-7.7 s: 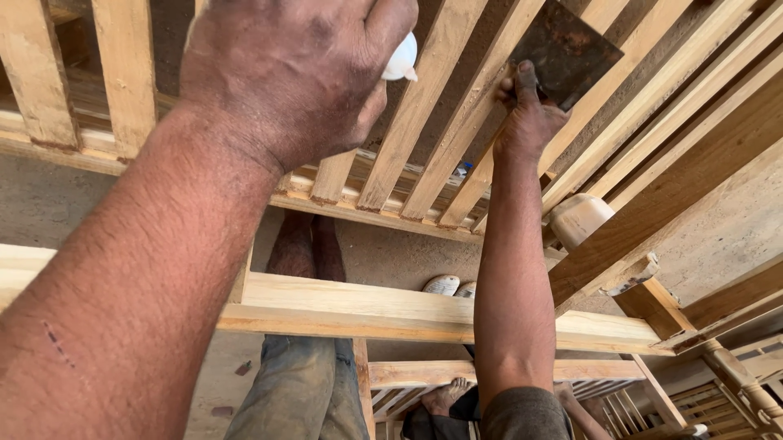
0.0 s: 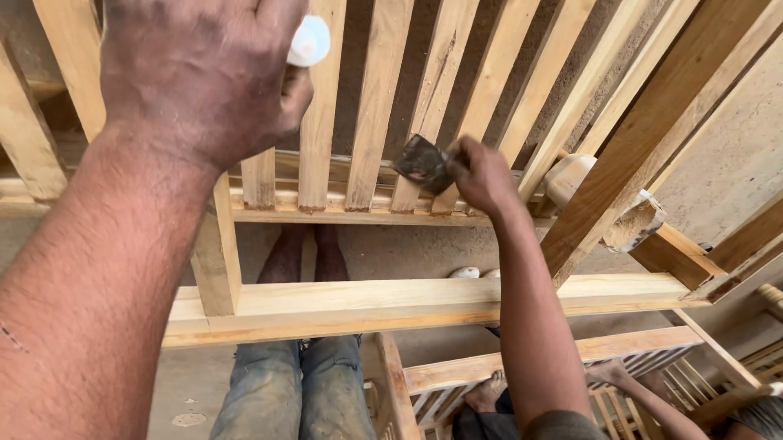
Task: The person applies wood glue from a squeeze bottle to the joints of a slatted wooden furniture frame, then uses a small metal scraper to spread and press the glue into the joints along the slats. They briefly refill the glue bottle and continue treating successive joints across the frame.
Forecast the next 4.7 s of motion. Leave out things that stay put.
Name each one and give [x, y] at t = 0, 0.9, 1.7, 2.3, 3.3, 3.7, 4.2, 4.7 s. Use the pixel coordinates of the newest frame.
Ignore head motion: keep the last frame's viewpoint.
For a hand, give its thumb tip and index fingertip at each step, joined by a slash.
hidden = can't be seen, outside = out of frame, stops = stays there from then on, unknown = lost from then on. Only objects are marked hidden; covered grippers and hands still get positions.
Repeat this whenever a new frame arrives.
white glue squeeze bottle: hidden [316, 64] [315, 56] [332, 60] [328, 52] [327, 56] [330, 54] [336, 52]
dark metal scraper: [425, 164] [467, 6] outside [442, 126] outside [403, 204] [489, 86] [446, 206]
right hand: [452, 163]/[453, 162] [479, 16]/outside outside [433, 123]/[434, 113] [455, 25]/outside [404, 208]/[407, 187] [474, 90]/[482, 88] [436, 208]/[441, 209]

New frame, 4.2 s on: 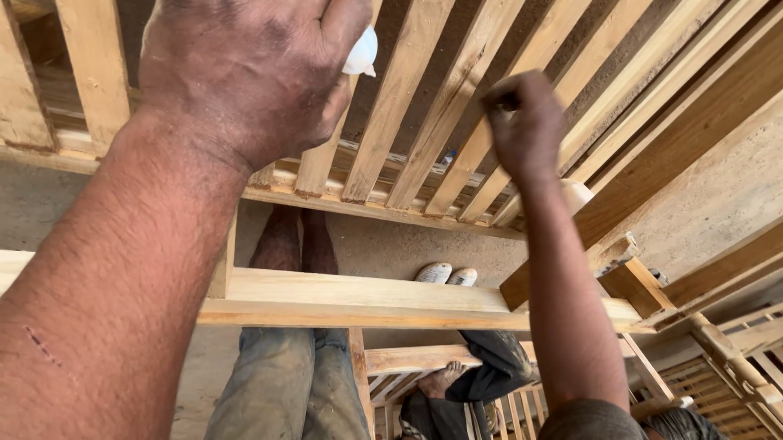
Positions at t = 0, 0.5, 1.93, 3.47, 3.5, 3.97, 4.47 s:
dark metal scraper: [502, 100] [438, 208] [495, 55] [431, 161] [434, 156] [492, 61] [470, 139]
left hand: [317, 67]/[319, 8] [329, 65]/outside [306, 66]/[297, 45] unknown
right hand: [486, 101]/[494, 101] [427, 208]/[432, 210] [497, 63]/[507, 78] [443, 163]/[430, 153] [448, 157]/[438, 146] [496, 80]/[496, 73] [461, 144]/[458, 139]

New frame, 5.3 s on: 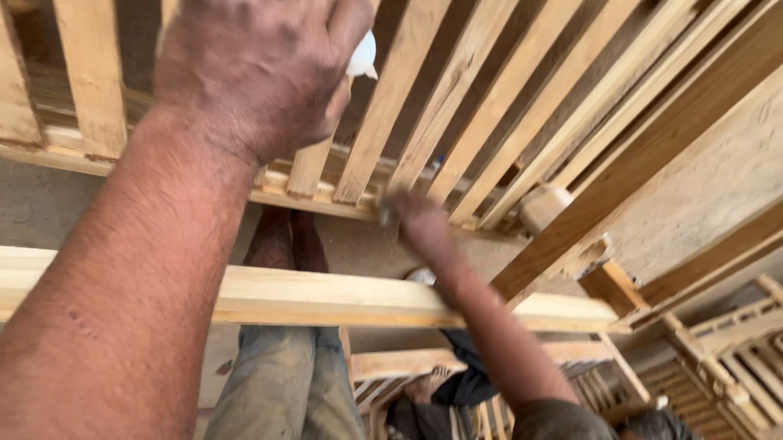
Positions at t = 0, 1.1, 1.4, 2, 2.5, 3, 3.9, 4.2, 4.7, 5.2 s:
white glue squeeze bottle: [362, 54] [324, 52] [307, 47] [301, 55] [327, 62] [340, 66] [321, 60] [313, 62] [271, 47] [222, 13]
dark metal scraper: [389, 210] [451, 224] [458, 181] outside [396, 156] outside [489, 122] [479, 122] [507, 113] [507, 113]
left hand: [316, 48]/outside [303, 55]/[312, 20] [288, 59]/[296, 16] [283, 69]/[289, 24] [305, 73]/[315, 36] [311, 65]/[322, 38] [296, 64]/[304, 39] [293, 65]/[299, 35] [257, 69]/[246, 21] [226, 59]/[207, 20]
right hand: [410, 206]/[395, 193] [431, 230]/[439, 216] [450, 186]/[456, 175] [520, 21]/[515, 7] [396, 175]/[390, 150] [503, 36]/[501, 22] [481, 134]/[492, 131] [462, 147]/[480, 149] [476, 262]/[481, 260] [521, 253]/[532, 246]

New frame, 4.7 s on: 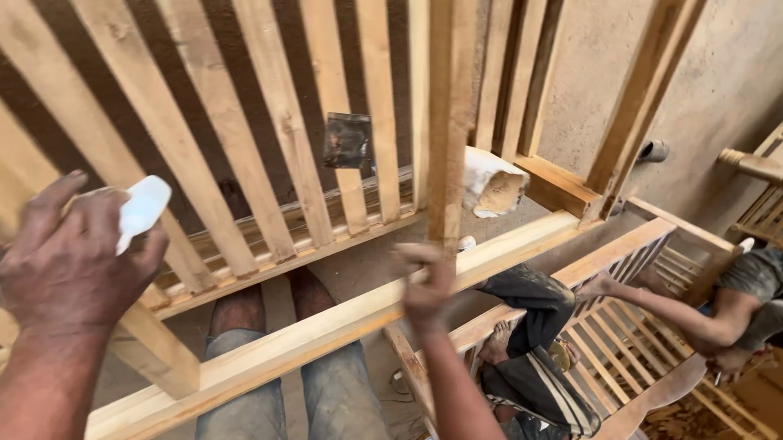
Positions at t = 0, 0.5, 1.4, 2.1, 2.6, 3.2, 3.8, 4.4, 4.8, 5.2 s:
white glue squeeze bottle: [142, 208] [103, 203] [164, 198] [184, 199] [187, 198] [178, 197] stops
left hand: [143, 227]/[111, 206] [127, 228]/[96, 214] [152, 203]/[137, 193] [167, 211]/[157, 201] [169, 201]/[162, 205] [145, 194]/[150, 202] [144, 193]/[149, 200] [139, 189]/[152, 203] [132, 189]/[144, 208] [138, 186]/[146, 206]
right hand: [406, 253]/[410, 249] [474, 208]/[482, 196] [428, 233]/[429, 228] [310, 121]/[323, 127] [316, 131]/[331, 139] [327, 117]/[342, 143] [335, 126]/[351, 149] [323, 140]/[355, 147] [319, 140]/[340, 148] [328, 147]/[333, 154]

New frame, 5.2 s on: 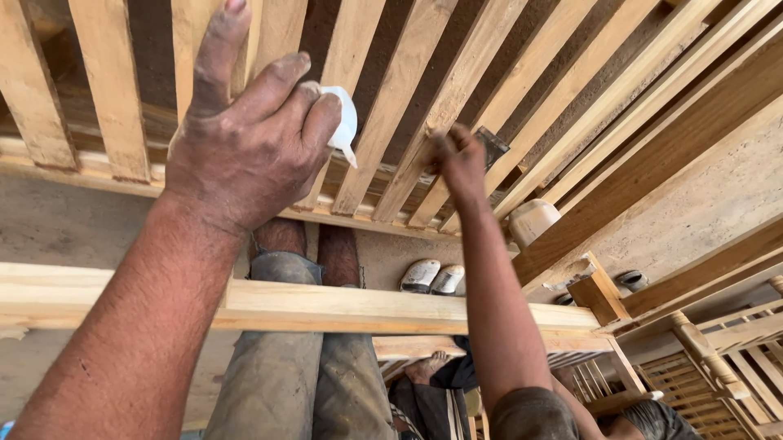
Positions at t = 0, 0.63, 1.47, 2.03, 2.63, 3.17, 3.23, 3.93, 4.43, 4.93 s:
white glue squeeze bottle: [341, 119] [323, 118] [333, 120] [336, 119] [336, 119] [332, 120] [331, 120] [335, 119] stops
left hand: [316, 85]/[305, 107] [297, 108]/[296, 105] [310, 98]/[305, 103] [305, 101]/[303, 106] [311, 107]/[306, 105] [306, 112]/[300, 107] [306, 111]/[301, 105] [307, 115]/[298, 108] [309, 96]/[304, 105] [308, 92]/[302, 111]
right hand: [438, 132]/[434, 139] [435, 132]/[423, 138] [435, 134]/[424, 140] [433, 131]/[426, 142] [436, 135]/[428, 139] [426, 137]/[427, 141] [432, 134]/[428, 142] [431, 135]/[428, 145] [456, 123]/[446, 129] [440, 138]/[480, 78]

